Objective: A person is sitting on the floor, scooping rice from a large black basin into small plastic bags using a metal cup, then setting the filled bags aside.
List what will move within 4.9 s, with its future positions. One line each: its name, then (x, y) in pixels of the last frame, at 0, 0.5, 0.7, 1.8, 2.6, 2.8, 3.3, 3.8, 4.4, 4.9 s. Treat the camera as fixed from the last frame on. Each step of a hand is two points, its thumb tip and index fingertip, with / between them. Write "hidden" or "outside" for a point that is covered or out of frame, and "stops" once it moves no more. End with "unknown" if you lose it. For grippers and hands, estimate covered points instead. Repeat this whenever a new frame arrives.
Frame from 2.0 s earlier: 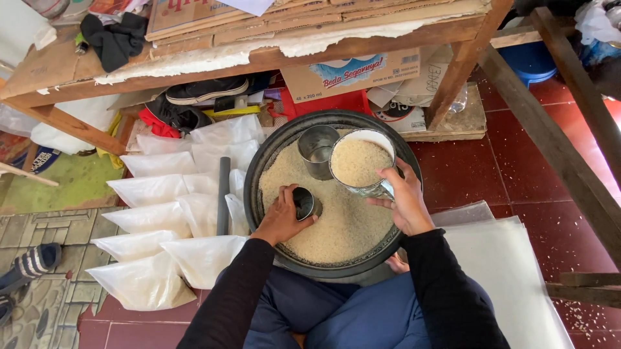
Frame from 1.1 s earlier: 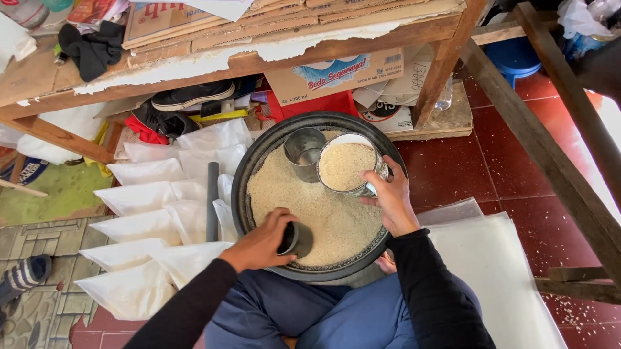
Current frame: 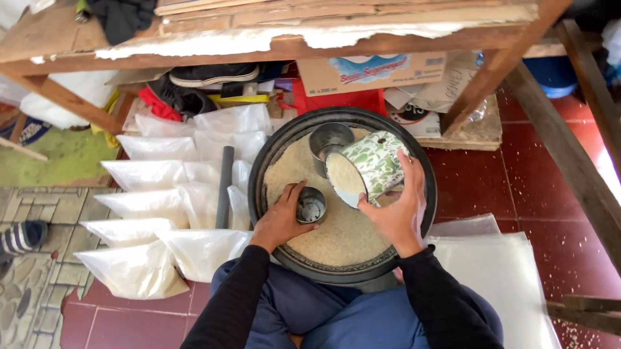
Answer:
green and white enamel mug: (369, 167) (338, 169) (329, 169) (389, 177) (462, 154) (480, 160) (461, 198) (465, 205) stops
gray plastic pipe: (225, 187) (225, 187) (225, 187) (225, 187) (225, 187) (225, 187) (225, 187) (225, 187) (220, 188) (219, 172)
left hand: (316, 223)/(305, 180) (313, 222)/(300, 179) (314, 222)/(301, 183) (319, 232)/(302, 181) (274, 199)/(281, 197) (274, 200)/(282, 209) (277, 189)/(283, 196) (280, 198)/(286, 193) (220, 196)/(214, 192) (227, 191)/(214, 190)
right hand: (363, 195)/(399, 152) (336, 205)/(357, 159) (329, 208)/(342, 161) (380, 209)/(405, 163) (477, 166)/(482, 168) (498, 170)/(492, 172) (474, 209)/(468, 208) (422, 186)/(446, 161) (380, 207)/(388, 191) (381, 208)/(389, 194)

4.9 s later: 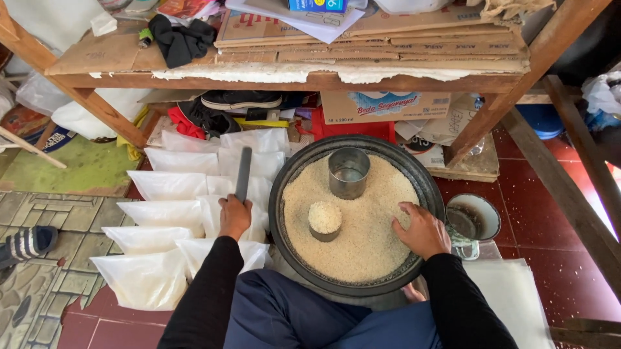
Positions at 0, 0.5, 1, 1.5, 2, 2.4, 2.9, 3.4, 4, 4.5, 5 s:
small metal measuring cup: (325, 221) (325, 221) (325, 221) (325, 221) (325, 221) (325, 221) (325, 221) (325, 221) (325, 221) (326, 218) (354, 204)
gray plastic pipe: (242, 184) (305, 189) (308, 193) (326, 201) (331, 211) (336, 213) (255, 184) (244, 189) stops
left hand: (248, 202)/(235, 201) (305, 211)/(295, 201) (311, 215)/(299, 202) (332, 228)/(317, 213) (342, 237)/(322, 220) (347, 236)/(330, 216) (262, 211)/(247, 192) (244, 213)/(239, 204) (289, 194)/(286, 182) (285, 203)/(290, 185) (284, 202)/(290, 185)
right hand: (395, 220)/(402, 208) (395, 221)/(401, 209) (396, 221)/(401, 212) (396, 221)/(400, 214) (395, 221)/(400, 216) (396, 221)/(400, 218) (395, 220)/(400, 216) (394, 221)/(399, 217) (389, 223)/(395, 211) (316, 239)/(338, 202) (340, 223)/(365, 187)

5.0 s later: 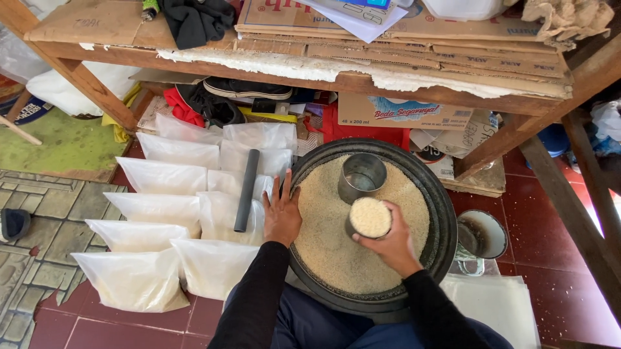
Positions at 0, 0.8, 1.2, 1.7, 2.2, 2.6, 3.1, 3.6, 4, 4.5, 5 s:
small metal measuring cup: (369, 219) (400, 172) (393, 168) (392, 167) (381, 164) (390, 163) (395, 152) (398, 152) (401, 132) (364, 215) (324, 217)
right hand: (353, 237)/(380, 201) (390, 193)/(412, 155) (389, 188)/(405, 149) (399, 183)/(400, 143) (388, 179)/(382, 143) (402, 173)/(388, 143) (396, 158)/(382, 136) (400, 164)/(380, 144) (400, 146)/(377, 132) (350, 233)/(377, 191) (319, 236)/(332, 198)

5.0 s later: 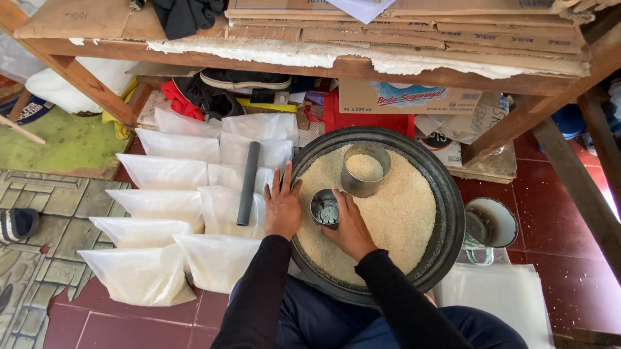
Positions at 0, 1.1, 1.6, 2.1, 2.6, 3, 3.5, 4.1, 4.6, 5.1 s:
green and white enamel mug: (488, 226) (515, 210) (463, 201) (415, 231) (405, 245) (414, 234) (392, 182) (376, 171) (374, 166) (372, 164)
left hand: (293, 199)/(300, 183) (298, 201)/(301, 186) (297, 201)/(301, 186) (297, 201)/(300, 185) (297, 202)/(299, 184) (305, 194)/(301, 183) (316, 198)/(306, 179) stops
right hand: (322, 229)/(334, 189) (513, 225)/(506, 240) (428, 229)/(447, 230) (403, 250)/(409, 249) (400, 262)/(413, 255) (406, 246)/(433, 256) (370, 217)/(397, 213) (358, 207)/(385, 198) (355, 204)/(381, 193) (359, 204)/(384, 200)

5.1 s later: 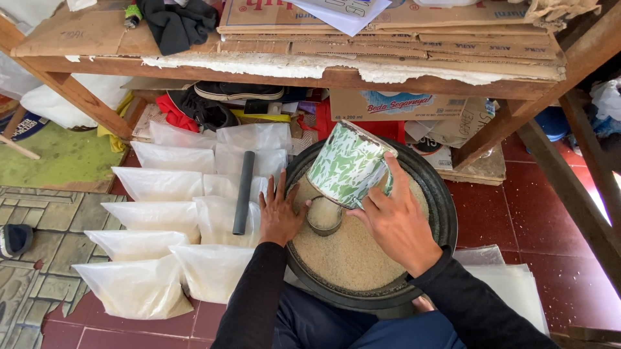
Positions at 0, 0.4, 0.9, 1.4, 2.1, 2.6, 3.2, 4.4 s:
green and white enamel mug: (349, 165) (372, 166) (389, 228) (387, 229) (350, 175) (352, 170) (349, 172) (474, 223)
left hand: (310, 201)/(298, 185) (310, 201)/(297, 185) (311, 203)/(296, 184) (310, 203)/(295, 185) (308, 200)/(296, 185) (298, 200)/(295, 186) (294, 201)/(296, 186) (291, 205)/(294, 188)
right hand: (348, 206)/(372, 202) (365, 212)/(388, 206) (378, 262)/(395, 253) (388, 254)/(410, 253) (340, 217)/(366, 210) (343, 213)/(369, 206) (348, 213)/(372, 208) (484, 236)/(476, 250)

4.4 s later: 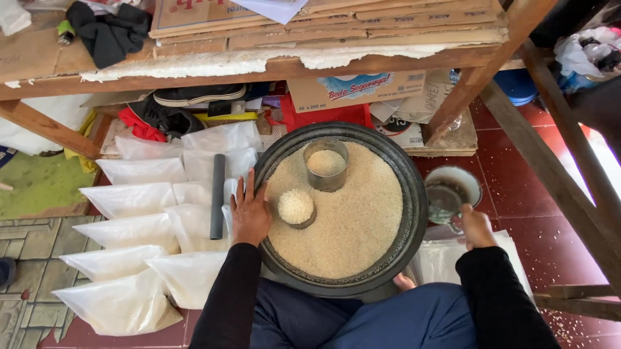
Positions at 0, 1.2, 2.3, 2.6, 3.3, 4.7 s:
gray plastic pipe: (217, 197) (214, 199) (282, 194) (289, 196) (306, 199) (209, 197)
left hand: (265, 202)/(267, 185) (221, 201)/(215, 194) (287, 223)/(274, 206) (296, 224)/(283, 208) (314, 225)/(299, 211) (259, 204)/(262, 184)
right hand: (461, 206)/(457, 221) (378, 220)/(386, 201) (383, 218)/(388, 209) (382, 219)/(388, 210) (382, 218)/(387, 210) (375, 216)/(383, 207)

